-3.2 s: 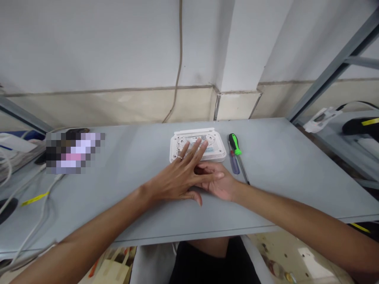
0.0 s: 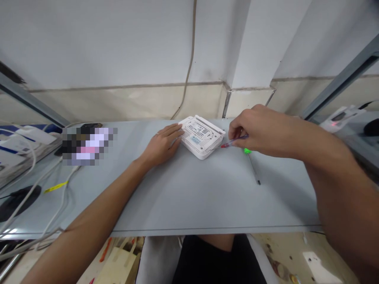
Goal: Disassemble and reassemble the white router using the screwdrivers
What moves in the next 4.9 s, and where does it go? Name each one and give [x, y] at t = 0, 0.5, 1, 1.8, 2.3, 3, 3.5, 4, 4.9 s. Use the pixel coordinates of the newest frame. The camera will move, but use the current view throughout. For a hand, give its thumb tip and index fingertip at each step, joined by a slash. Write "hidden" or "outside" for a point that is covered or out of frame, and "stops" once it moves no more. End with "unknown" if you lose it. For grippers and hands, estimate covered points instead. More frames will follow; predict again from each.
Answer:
white router body with antennas: [201, 140] [202, 140] [201, 140] [200, 142] [201, 141] [201, 141] [200, 141] [201, 141] [195, 147]
white router back cover: [201, 136] [202, 136] [201, 136] [200, 138] [201, 137] [200, 137] [200, 137] [201, 137] [195, 143]
purple and red handled screwdriver: [227, 145] [226, 148] [222, 154] [226, 161] [226, 162] [237, 150] [233, 145] [235, 153] [213, 164]
left hand: [181, 140]/[185, 134] [180, 141]/[184, 134] [179, 141]/[185, 134] [179, 144]/[185, 134] [185, 147]/[188, 136] stops
right hand: [233, 143]/[238, 148] [232, 144]/[239, 149] [234, 153]/[232, 161] [232, 167]/[231, 167] [225, 163]/[224, 163] [233, 154]/[232, 153] [234, 148]/[229, 150] [233, 154]/[232, 155] [215, 166]/[208, 163]

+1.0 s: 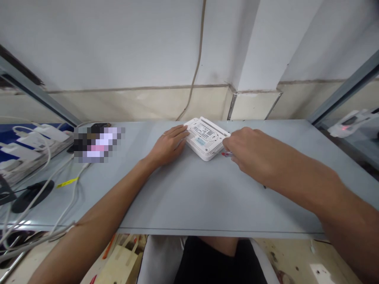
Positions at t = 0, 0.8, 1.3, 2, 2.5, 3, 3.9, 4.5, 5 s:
white router body with antennas: [206, 141] [205, 142] [206, 142] [205, 142] [205, 142] [206, 142] [199, 148] [196, 157] [195, 157]
white router back cover: [206, 137] [205, 138] [206, 138] [205, 138] [205, 138] [205, 138] [199, 144] [196, 154] [195, 153]
purple and red handled screwdriver: [227, 155] [231, 162] [231, 163] [243, 152] [239, 147] [240, 154] [218, 165] [229, 168] [225, 172]
left hand: [185, 141]/[190, 135] [184, 144]/[190, 135] [190, 148]/[193, 136] [191, 149]/[194, 137] [190, 148]/[194, 137] [191, 148]/[193, 137] [192, 147]/[193, 137] [184, 139]/[185, 143] [185, 138]/[185, 143]
right hand: [239, 154]/[237, 162] [237, 169]/[236, 168] [230, 164]/[229, 164] [238, 156]/[237, 155] [239, 150]/[234, 152] [239, 155]/[236, 157] [220, 166]/[213, 164] [229, 168]/[222, 169] [228, 173]/[220, 170]

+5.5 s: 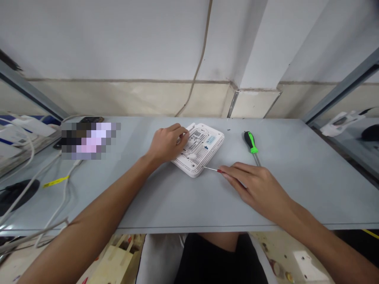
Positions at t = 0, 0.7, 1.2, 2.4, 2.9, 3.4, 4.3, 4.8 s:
white router body with antennas: [197, 152] [202, 154] [211, 150] [210, 149] [209, 149] [211, 150] [201, 149] [209, 143]
white router back cover: [197, 148] [202, 150] [211, 145] [210, 145] [210, 144] [211, 146] [202, 143] [209, 140]
purple and red handled screwdriver: [222, 171] [245, 173] [248, 178] [231, 182] [224, 172] [238, 161] [263, 140] [259, 152]
left hand: [186, 133]/[187, 137] [194, 171]/[201, 143] [206, 149]/[203, 151] [195, 149]/[210, 141] [195, 149]/[210, 142] [196, 148]/[210, 146] [182, 128]/[183, 121] [201, 160]/[206, 134]
right hand: [228, 174]/[217, 169] [246, 173]/[241, 170] [251, 181]/[245, 176] [231, 184]/[225, 177] [227, 180]/[222, 193] unknown

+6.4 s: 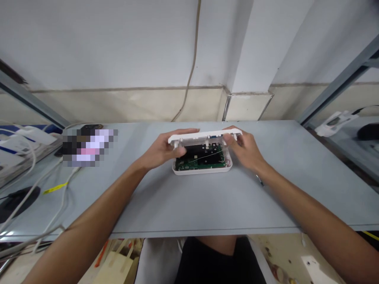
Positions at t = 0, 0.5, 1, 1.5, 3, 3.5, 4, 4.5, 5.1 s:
white router body with antennas: [203, 158] [203, 158] [203, 158] [203, 158] [203, 158] [203, 158] [203, 158] [203, 158] [199, 174]
white router back cover: [204, 136] [191, 134] [191, 142] [197, 143] [178, 127] [185, 122] [198, 131] stops
left hand: [186, 147]/[195, 133] [177, 126]/[179, 128] [183, 133]/[183, 137] [188, 134]/[187, 140] [164, 123]/[166, 124] [175, 116]/[169, 114] [189, 126]/[187, 126] [189, 132]/[190, 130] [200, 156]/[200, 152]
right hand: [222, 135]/[221, 139] [206, 128]/[201, 122] [205, 134]/[207, 133] [209, 136]/[211, 133] [210, 143]/[209, 142] [218, 135]/[216, 138] [210, 154]/[208, 143] [211, 155]/[208, 146] [206, 152]/[212, 156]

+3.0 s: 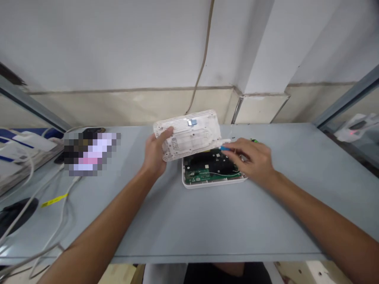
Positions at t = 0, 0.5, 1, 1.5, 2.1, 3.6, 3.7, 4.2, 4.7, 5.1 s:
white router body with antennas: [214, 167] [214, 167] [214, 167] [214, 167] [218, 193] [237, 198] [237, 199] [234, 203] [226, 184] [217, 171]
white router back cover: [188, 135] [193, 127] [207, 137] [208, 141] stops
left hand: [174, 130]/[175, 130] [182, 120]/[176, 119] [198, 132]/[194, 131] [198, 138]/[199, 136] [212, 165]/[212, 161] [213, 155]/[214, 147] [214, 156]/[215, 150] [206, 145]/[209, 141] [178, 129]/[169, 127] [176, 132]/[158, 135]
right hand: [225, 153]/[224, 152] [232, 143]/[229, 145] [223, 163]/[219, 151] [223, 165]/[220, 154] [219, 162]/[224, 165] [247, 124]/[251, 143] [243, 126]/[248, 144] [251, 125]/[255, 146] [257, 127]/[253, 131] [248, 131]/[262, 132]

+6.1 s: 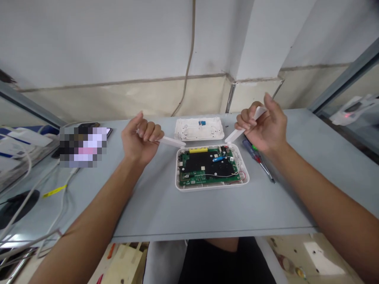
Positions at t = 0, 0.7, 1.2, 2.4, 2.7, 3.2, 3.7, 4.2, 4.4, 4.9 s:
white router body with antennas: [211, 167] [207, 167] [208, 167] [208, 168] [208, 168] [207, 166] [206, 167] [203, 176] [203, 176] [205, 172]
purple and red handled screwdriver: [256, 157] [256, 157] [256, 157] [226, 201] [222, 195] [220, 199] [210, 192] [213, 206] [206, 207] [201, 213]
left hand: [147, 109]/[139, 136] [147, 111]/[136, 137] [148, 114]/[135, 136] [146, 121]/[136, 138] [146, 120]/[136, 137] [148, 119]/[137, 136] [147, 119]/[136, 136] [147, 120]/[137, 137] [146, 122]/[136, 138] [145, 124]/[134, 139]
right hand: [260, 95]/[253, 120] [262, 106]/[263, 119] [273, 140]/[266, 138] [231, 207]/[226, 206] [228, 206]/[222, 204] [234, 215]/[225, 213] [205, 201]/[216, 199] [215, 213]/[225, 209] [207, 215]/[213, 209] [199, 234]/[194, 236]

